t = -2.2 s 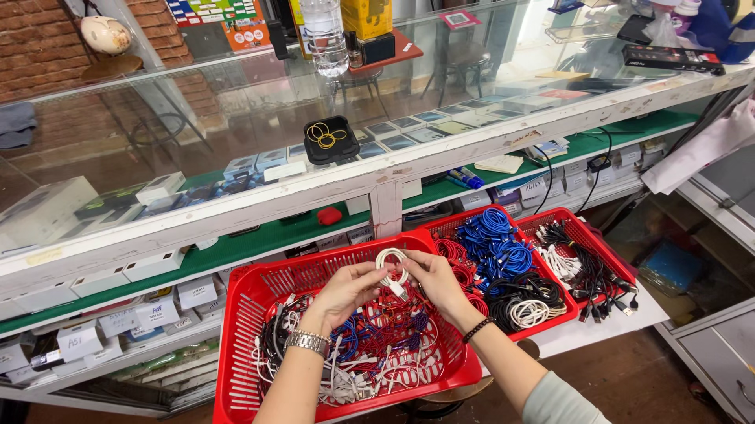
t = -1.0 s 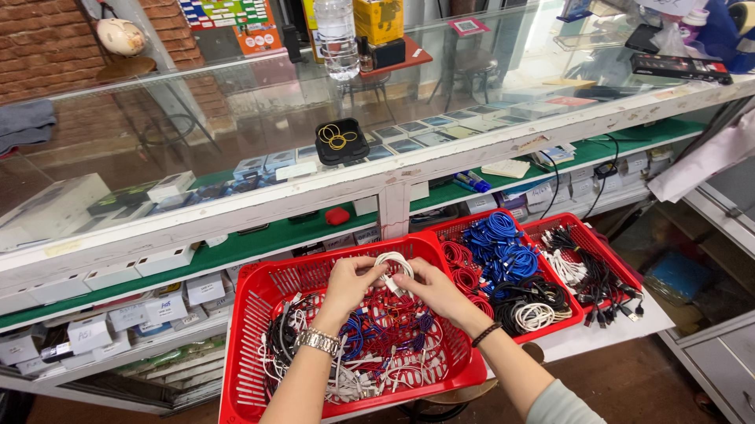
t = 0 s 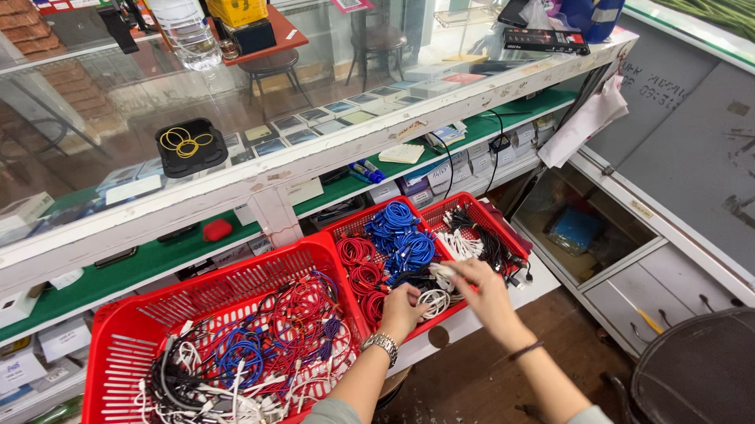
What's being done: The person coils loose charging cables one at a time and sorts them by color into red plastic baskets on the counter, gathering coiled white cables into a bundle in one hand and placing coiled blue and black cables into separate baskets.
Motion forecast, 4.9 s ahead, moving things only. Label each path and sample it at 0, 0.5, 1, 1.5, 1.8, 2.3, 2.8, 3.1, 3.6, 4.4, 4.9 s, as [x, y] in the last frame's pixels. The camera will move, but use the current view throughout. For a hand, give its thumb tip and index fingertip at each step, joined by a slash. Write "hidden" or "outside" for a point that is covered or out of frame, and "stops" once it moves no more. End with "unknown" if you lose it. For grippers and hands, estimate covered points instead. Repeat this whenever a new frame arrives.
coiled white cable: [442, 274] [419, 297] [407, 303] [436, 294] stops
blue charging cable: [242, 359] [242, 359] [242, 359] [242, 359] [242, 359] [242, 359] [242, 359] [242, 359] [213, 304] [182, 281] [199, 268]
left hand: [431, 302]/[421, 293] [407, 289]/[407, 280] [398, 300]/[401, 280] [330, 281]/[335, 276] [240, 298]/[245, 295] [170, 331]/[177, 326] [198, 316]/[199, 328] [222, 334]/[231, 301] [239, 283]/[240, 284] [129, 275]/[154, 275] [268, 281]/[273, 285]
right hand: [454, 279]/[446, 263] [420, 320]/[409, 308] [419, 308]/[413, 291] [367, 278]/[374, 267] [290, 293]/[292, 282] [217, 334]/[227, 332] [243, 344]/[252, 339] [272, 326]/[271, 310] [243, 295]/[239, 287] [284, 279]/[290, 280] [215, 249]/[209, 241]

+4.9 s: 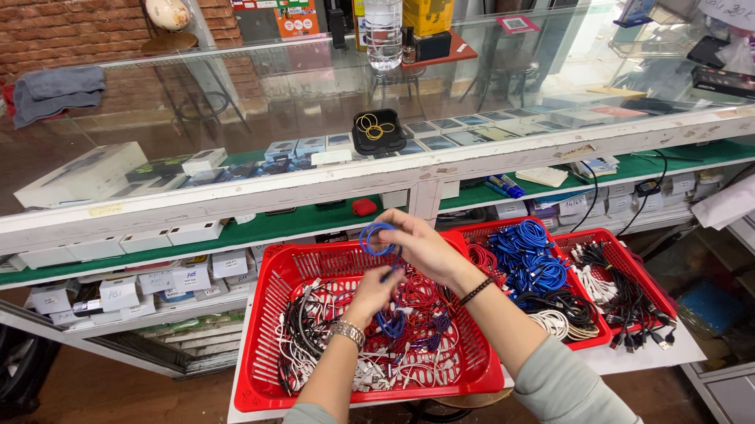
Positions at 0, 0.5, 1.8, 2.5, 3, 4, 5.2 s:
blue charging cable: [380, 245] [331, 264] [368, 255] [378, 275] [371, 249] [360, 284] [399, 243]
left hand: [405, 271]/[405, 275] [324, 223]/[337, 226] [271, 271]/[288, 263] [325, 244]/[352, 246] [355, 268]/[363, 292] [363, 226]/[372, 229] [347, 277]/[338, 284]
right hand: [387, 232]/[379, 223] [369, 366]/[359, 340] [457, 223]/[443, 226] [370, 285]/[372, 270] [405, 220]/[399, 227] [365, 296]/[351, 309] [452, 243]/[457, 247]

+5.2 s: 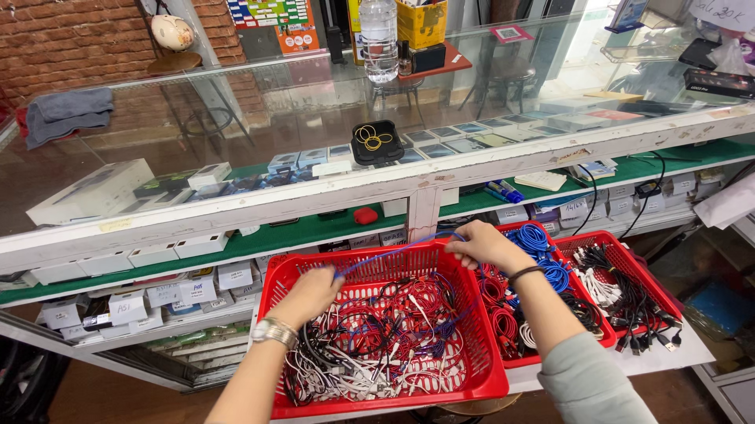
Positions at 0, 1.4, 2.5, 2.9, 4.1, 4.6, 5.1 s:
blue charging cable: [395, 250] [380, 278] [457, 296] [512, 261] hidden hidden hidden
left hand: [344, 284]/[336, 291] [382, 268]/[377, 300] [455, 255]/[457, 278] [499, 241]/[493, 249] [503, 287]/[501, 285] [383, 264]/[385, 265] [321, 294]/[328, 294]
right hand: [447, 249]/[454, 253] [414, 265]/[407, 266] [470, 285]/[455, 281] [522, 263]/[518, 252] [502, 260]/[503, 254] [446, 250]/[451, 242] [369, 334]/[381, 327]

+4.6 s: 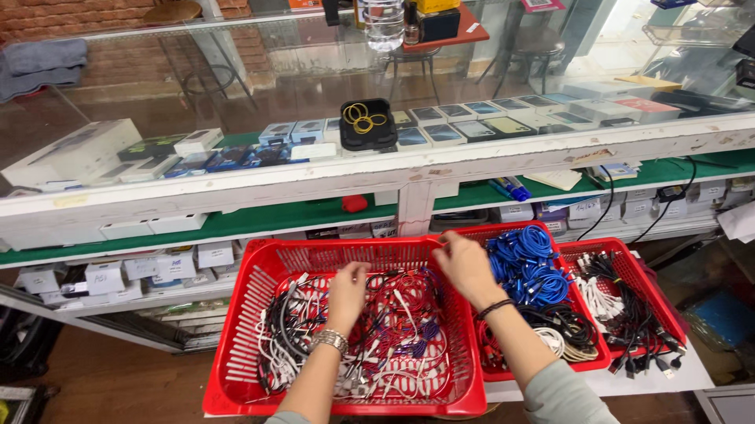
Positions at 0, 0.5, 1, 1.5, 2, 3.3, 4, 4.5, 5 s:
bunch of short black cables: [281, 324] [281, 324] [331, 272] [296, 295] [249, 330] [239, 315] [288, 319] [259, 312] [239, 327]
left hand: [365, 263]/[369, 262] [297, 290]/[305, 289] [321, 270]/[321, 287] [299, 289]/[313, 298] [234, 309]/[252, 303] [230, 297]/[242, 298] [268, 285]/[285, 287] [231, 285]/[241, 284] [219, 294]/[232, 295]
right hand: [437, 251]/[444, 242] [348, 331]/[362, 324] [334, 271]/[340, 259] [299, 310]/[302, 322] [329, 340]/[332, 334] [267, 318]/[275, 312] [303, 261]/[300, 255] [327, 278]/[308, 292] [303, 319]/[296, 322]

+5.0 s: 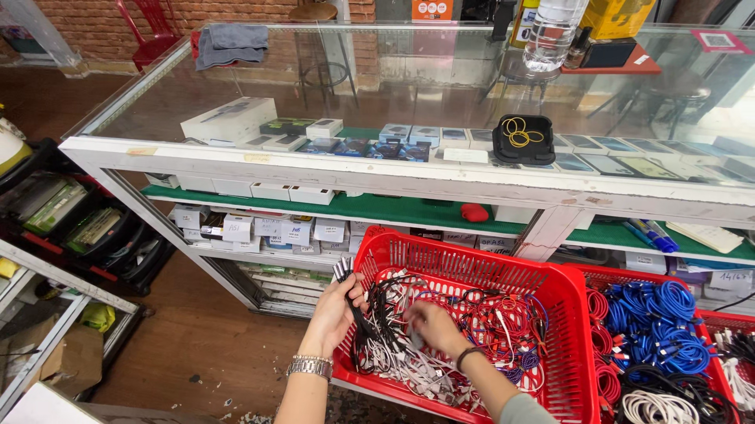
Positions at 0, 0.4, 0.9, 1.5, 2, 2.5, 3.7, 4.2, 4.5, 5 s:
bunch of short black cables: [354, 309] [381, 310] [388, 317] [423, 302] [378, 327] [338, 325] [372, 302] [373, 308] [377, 314] [402, 337]
left hand: [353, 274]/[364, 277] [381, 278]/[392, 283] [379, 280]/[391, 283] [429, 296]/[435, 296] [380, 293]/[389, 301] [335, 297]/[344, 298] [362, 271]/[372, 273] [362, 273]/[370, 279] [382, 288]/[390, 300] [416, 315]/[418, 326]
right hand: [414, 319]/[404, 319] [429, 288]/[418, 289] [423, 338]/[425, 334] [437, 290]/[437, 290] [379, 288]/[373, 302] [371, 304]/[383, 301] [391, 319]/[389, 308] [400, 336]/[402, 326] [420, 317]/[422, 336] [396, 292]/[382, 301]

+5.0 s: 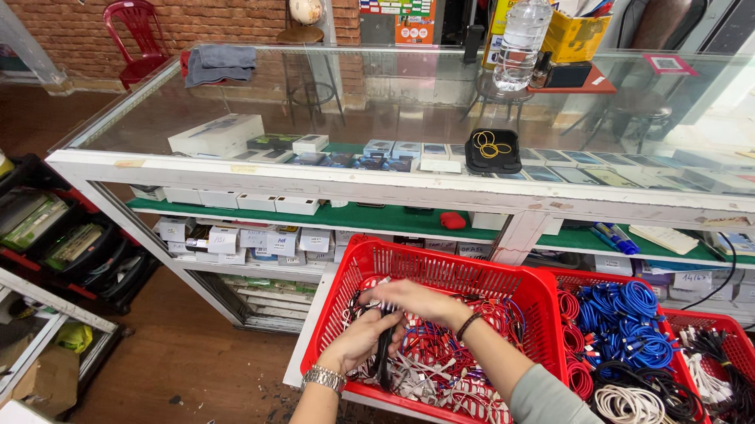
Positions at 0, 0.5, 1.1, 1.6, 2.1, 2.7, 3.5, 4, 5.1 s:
bunch of short black cables: [385, 336] [332, 343] [329, 337] [351, 310] [340, 319] [316, 322] [401, 308] [430, 312] [454, 289]
left hand: [398, 315]/[400, 325] [334, 301]/[337, 313] [327, 296]/[333, 307] [338, 280]/[354, 290] [328, 282]/[338, 290] [312, 283]/[315, 295] [402, 275]/[410, 279] [437, 281]/[438, 294] [467, 250]/[456, 261]
right hand: [379, 292]/[366, 302] [364, 304]/[371, 303] [375, 290]/[374, 280] [379, 278]/[376, 279] [366, 278]/[361, 282] [375, 306]/[382, 294] [400, 289]/[405, 283] [441, 262]/[444, 255] [495, 153]/[494, 146]

